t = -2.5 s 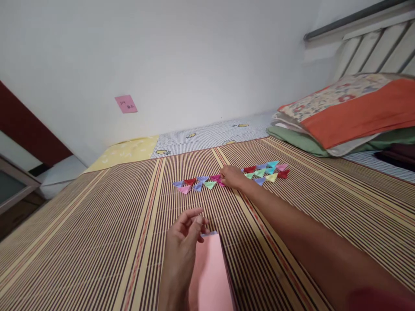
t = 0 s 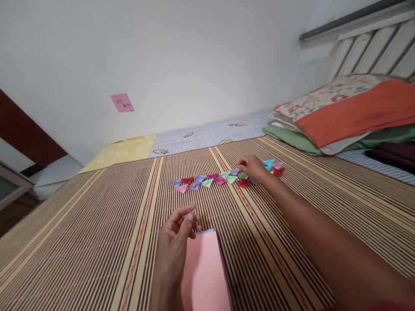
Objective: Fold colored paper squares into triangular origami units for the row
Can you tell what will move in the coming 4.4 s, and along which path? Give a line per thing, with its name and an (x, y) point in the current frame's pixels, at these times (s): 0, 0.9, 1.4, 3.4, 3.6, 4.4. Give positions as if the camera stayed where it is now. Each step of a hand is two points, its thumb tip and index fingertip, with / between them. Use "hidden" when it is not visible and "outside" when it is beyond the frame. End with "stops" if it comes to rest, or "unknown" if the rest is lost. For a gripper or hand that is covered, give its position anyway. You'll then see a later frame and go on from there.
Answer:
pink paper square: (203, 270) (203, 270) (203, 270) (203, 270) (203, 270) (190, 282)
left hand: (194, 212)/(194, 208) (198, 211)/(199, 209) (197, 212)/(199, 208) (199, 212)/(200, 209) (201, 211)/(202, 209) (196, 229)/(197, 240)
right hand: (233, 167)/(234, 163) (230, 175)/(230, 169) (238, 168)/(239, 163) (234, 170)/(233, 164) (234, 170)/(233, 164) outside/(195, 294)

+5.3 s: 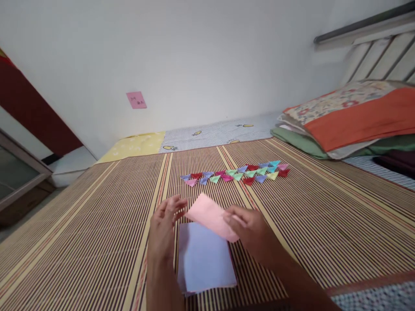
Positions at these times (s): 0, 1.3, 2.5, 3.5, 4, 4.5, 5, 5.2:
pink paper square: (211, 217) (206, 199) (217, 199) (216, 188) (220, 192) (230, 219) (225, 207) (223, 209)
left hand: (173, 198)/(181, 197) (213, 203)/(207, 198) (197, 195)/(206, 200) (224, 199)/(225, 200) (228, 202)/(232, 207) (228, 201)/(232, 208) (221, 200)/(223, 199) (214, 198)/(222, 204)
right hand: (223, 215)/(224, 228) (223, 200)/(224, 205) (235, 192)/(234, 203) (236, 194)/(238, 201) (237, 195)/(233, 200) (245, 202)/(243, 205) (237, 216)/(225, 216) (240, 215)/(231, 222)

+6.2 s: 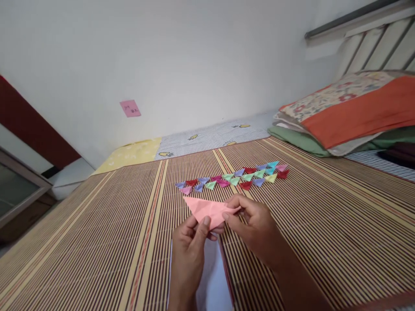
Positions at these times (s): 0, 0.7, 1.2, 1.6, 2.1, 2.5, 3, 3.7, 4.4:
pink paper square: (210, 212) (213, 211) (213, 212) (220, 217) (222, 227) (224, 227) (232, 241) (225, 247) (225, 239)
left hand: (211, 215)/(217, 217) (221, 217)/(226, 220) (215, 216)/(221, 224) (222, 221)/(227, 231) (219, 227)/(227, 232) (223, 234)/(233, 244) (229, 241)/(237, 252) (218, 243)/(222, 256) (220, 236)/(225, 240)
right hand: (227, 212)/(228, 216) (230, 206)/(234, 215) (242, 197)/(240, 198) (239, 215)/(230, 220) (234, 227)/(233, 230) (238, 233)/(231, 221) (228, 236)/(230, 233) (231, 254)/(231, 241) (232, 262)/(230, 246)

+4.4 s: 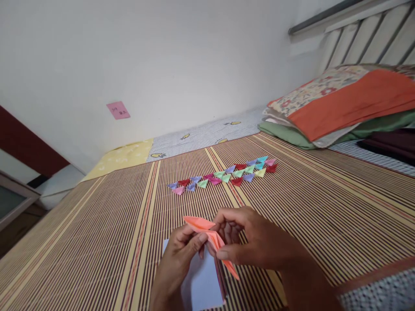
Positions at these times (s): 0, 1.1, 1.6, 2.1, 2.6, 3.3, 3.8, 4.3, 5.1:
pink paper square: (212, 237) (215, 223) (206, 224) (206, 229) (197, 216) (204, 222) (209, 229) (212, 227) (213, 224)
left hand: (208, 234)/(213, 238) (213, 229)/(208, 212) (198, 213)/(205, 214) (202, 216)/(202, 214) (188, 210)/(192, 207) (190, 211)/(196, 216) (196, 211)/(201, 223) (201, 213)/(204, 234) (210, 215)/(211, 224)
right hand: (217, 258)/(216, 243) (205, 230)/(207, 227) (206, 210)/(205, 220) (206, 210)/(200, 214) (205, 211)/(213, 222) (204, 215)/(215, 222) (204, 214)/(215, 223) (211, 202)/(222, 221) (212, 203)/(221, 220)

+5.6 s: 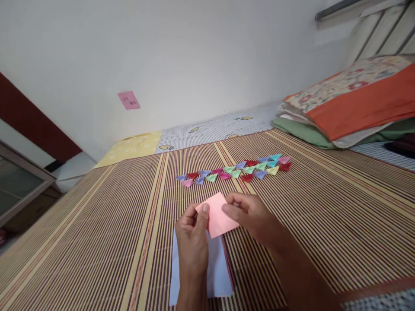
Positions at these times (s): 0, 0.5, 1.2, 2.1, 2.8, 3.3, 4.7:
pink paper square: (217, 215) (213, 224) (220, 209) (222, 223) (214, 219) stops
left hand: (209, 204)/(211, 213) (206, 205)/(208, 219) (208, 206)/(211, 206) (214, 213)/(223, 216) (211, 232)/(216, 208) (210, 228)/(215, 205) (219, 210)/(214, 221)
right hand: (222, 204)/(224, 213) (222, 204)/(225, 221) (223, 197)/(226, 205) (218, 202)/(225, 214) (223, 201)/(220, 208) (223, 218)/(217, 211) (222, 205)/(224, 206)

